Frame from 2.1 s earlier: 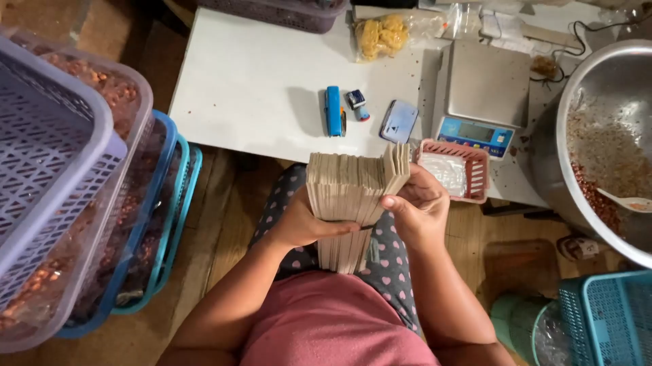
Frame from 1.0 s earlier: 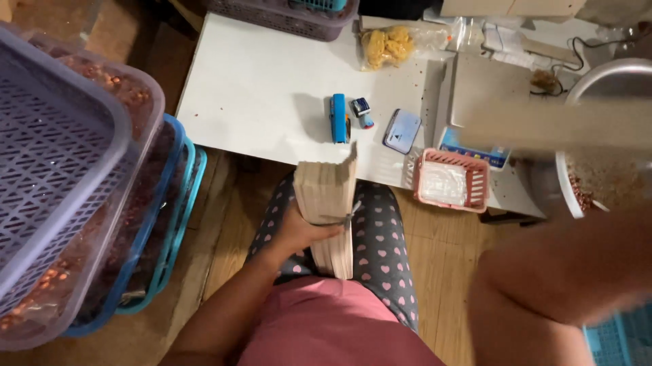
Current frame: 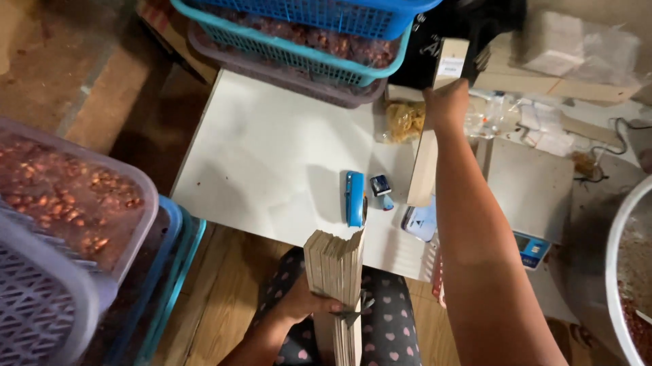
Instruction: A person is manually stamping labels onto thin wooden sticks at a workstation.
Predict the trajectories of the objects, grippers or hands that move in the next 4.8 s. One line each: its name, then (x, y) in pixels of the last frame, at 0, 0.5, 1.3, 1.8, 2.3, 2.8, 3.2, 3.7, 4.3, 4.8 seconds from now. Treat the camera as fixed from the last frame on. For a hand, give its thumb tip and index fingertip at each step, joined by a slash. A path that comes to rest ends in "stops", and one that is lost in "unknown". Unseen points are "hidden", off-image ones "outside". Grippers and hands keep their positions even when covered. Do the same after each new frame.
tied bundle of flat beige sticks: (335, 295) (342, 297) (326, 329) (238, 176) (221, 178) stops
untied stack of flat beige sticks: (436, 122) (381, 297) outside outside (507, 352) (483, 329) (362, 261) (293, 208) (307, 216) (320, 279)
left hand: (338, 309)/(341, 270) (353, 315)/(346, 276) (347, 329)/(345, 290) (251, 133)/(229, 129) (284, 174)/(257, 153) (338, 291)/(317, 222) (346, 280)/(334, 229) (310, 239)/(293, 200) (290, 239)/(271, 216) (323, 253)/(307, 227)
right hand: (431, 91)/(454, 84) (340, 306)/(358, 254) outside unknown

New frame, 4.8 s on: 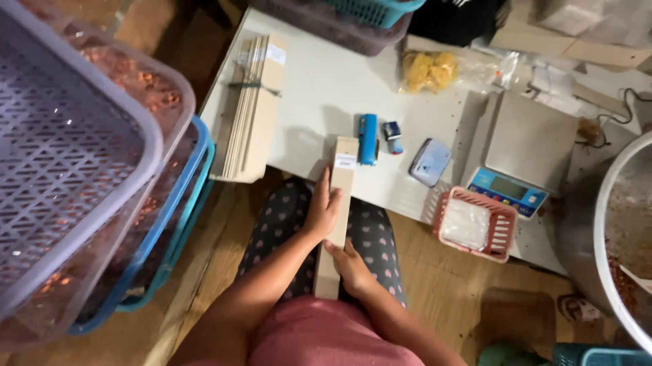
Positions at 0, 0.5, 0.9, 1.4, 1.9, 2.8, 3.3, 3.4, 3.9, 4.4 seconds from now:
untied stack of flat beige sticks: (336, 218) (339, 220) (338, 218) (340, 222) (339, 221) (340, 221) (337, 222) (337, 221) (336, 222) (352, 226)
blue stapler: (368, 139) (368, 136) (363, 87) (370, 78) stops
small blue and metal date stamp: (393, 137) (393, 137) (404, 138) (417, 139) (386, 153) (394, 143) (383, 168) (390, 162) (417, 135) (406, 220)
blue ink pad with hinged lid: (430, 162) (430, 162) (430, 162) (430, 162) (390, 146) (391, 160) (374, 160) (383, 154) (392, 160) (392, 160)
left hand: (342, 191)/(329, 168) (341, 193)/(329, 169) (340, 191)/(329, 167) (342, 195)/(330, 170) (341, 195)/(329, 170) (342, 193)/(330, 168) (341, 195)/(328, 170) (340, 195)/(328, 171) (340, 195)/(328, 171) (388, 234)/(374, 174)
right hand: (331, 243)/(339, 240) (361, 148)/(380, 143) (368, 109)/(378, 94) (415, 155)/(421, 151) (385, 165)/(405, 143) (388, 169)/(404, 150) (383, 184)/(385, 169) (385, 179)/(395, 162) (406, 149)/(413, 146) (410, 228)/(403, 212)

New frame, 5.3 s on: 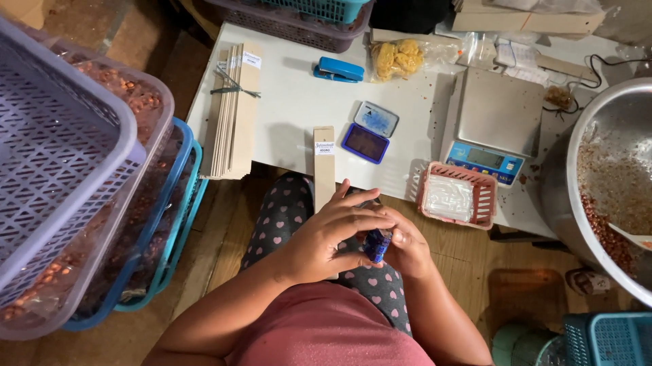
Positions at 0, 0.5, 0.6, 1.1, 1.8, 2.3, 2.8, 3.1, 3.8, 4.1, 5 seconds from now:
left hand: (384, 267)/(393, 223) (381, 266)/(391, 223) (380, 264)/(390, 222) (381, 272)/(396, 230) stops
right hand: (398, 240)/(373, 230) (395, 244)/(372, 223) (391, 243)/(370, 219) (391, 249)/(377, 234) (392, 247)/(374, 231) (393, 250)/(368, 220) (385, 251)/(366, 221) (381, 250)/(369, 224) (383, 250)/(370, 226) stops

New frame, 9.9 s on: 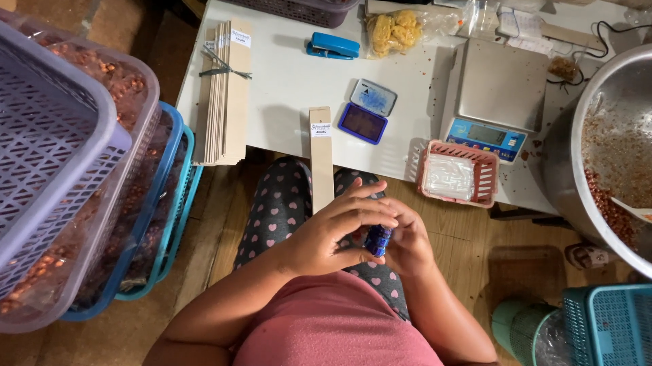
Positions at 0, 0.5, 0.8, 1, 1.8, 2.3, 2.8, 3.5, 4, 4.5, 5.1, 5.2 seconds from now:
small blue and metal date stamp: (378, 240) (387, 154) (372, 117) (362, 130) (368, 140) (333, 127) (374, 126) (342, 131) (327, 133) (370, 136) (332, 131) (362, 124)
flat beige stick with white label: hidden hidden hidden hidden (331, 185) (331, 185) (330, 185) (320, 186) (292, 181) (296, 180) hidden hidden
flat beige stick with white label: hidden hidden hidden hidden hidden hidden hidden (329, 183) (329, 183) (325, 185) (290, 182) (290, 182)
left hand: (384, 264)/(397, 223) (331, 186)/(305, 162) (325, 175)/(315, 176) (329, 175)/(319, 177) (339, 190)/(339, 164) (340, 189)/(340, 164) (338, 186)/(332, 162) (313, 179)/(310, 181) (305, 172)/(290, 158) (326, 179)/(316, 184) (303, 171)/(290, 159) (322, 172)/(308, 171)
right hand: (394, 236)/(373, 212) (395, 155)/(394, 148) (376, 122)/(381, 109) (364, 136)/(367, 126) (367, 138)/(375, 132) (330, 129)/(334, 123) (373, 127)/(375, 122) (342, 127)/(346, 122) (330, 131)/(333, 129) (368, 134)/(372, 130) (339, 129)/(342, 124) (363, 124)/(365, 119)

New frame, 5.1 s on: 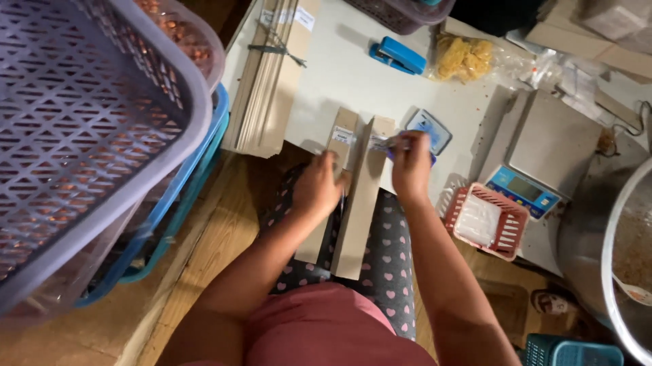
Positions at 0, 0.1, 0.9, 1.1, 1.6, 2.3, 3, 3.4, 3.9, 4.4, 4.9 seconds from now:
small blue and metal date stamp: (389, 145) (421, 147) (390, 154) (418, 149) (406, 146) (419, 161) (405, 150) (402, 155) (380, 150) (418, 157) (409, 155)
flat beige stick with white label: (365, 198) (365, 198) (337, 192) (330, 189) hidden hidden hidden hidden hidden hidden hidden
flat beige stick with white label: hidden hidden (368, 202) (368, 202) (343, 189) (329, 187) (329, 187) hidden hidden hidden hidden
flat beige stick with white label: hidden hidden hidden hidden (367, 198) (367, 198) (357, 196) (341, 188) (329, 187) stops
left hand: (344, 177)/(331, 159) (367, 186)/(348, 178) (343, 178)/(334, 169) (365, 187)/(348, 174) (343, 180)/(336, 185) (368, 202)/(350, 197) (355, 191)/(344, 193) (338, 182)/(331, 187) (349, 194)/(339, 180) (360, 197)/(349, 195) (350, 190)/(347, 191)
right hand: (397, 146)/(402, 142) (421, 146)/(426, 143) (388, 148)/(393, 148) (416, 147)/(420, 143) (406, 144)/(411, 141) (423, 156)/(425, 156) (412, 146)/(417, 143) (383, 171)/(397, 162) (379, 145)/(383, 143) (416, 161)/(425, 151) (405, 155)/(410, 151)

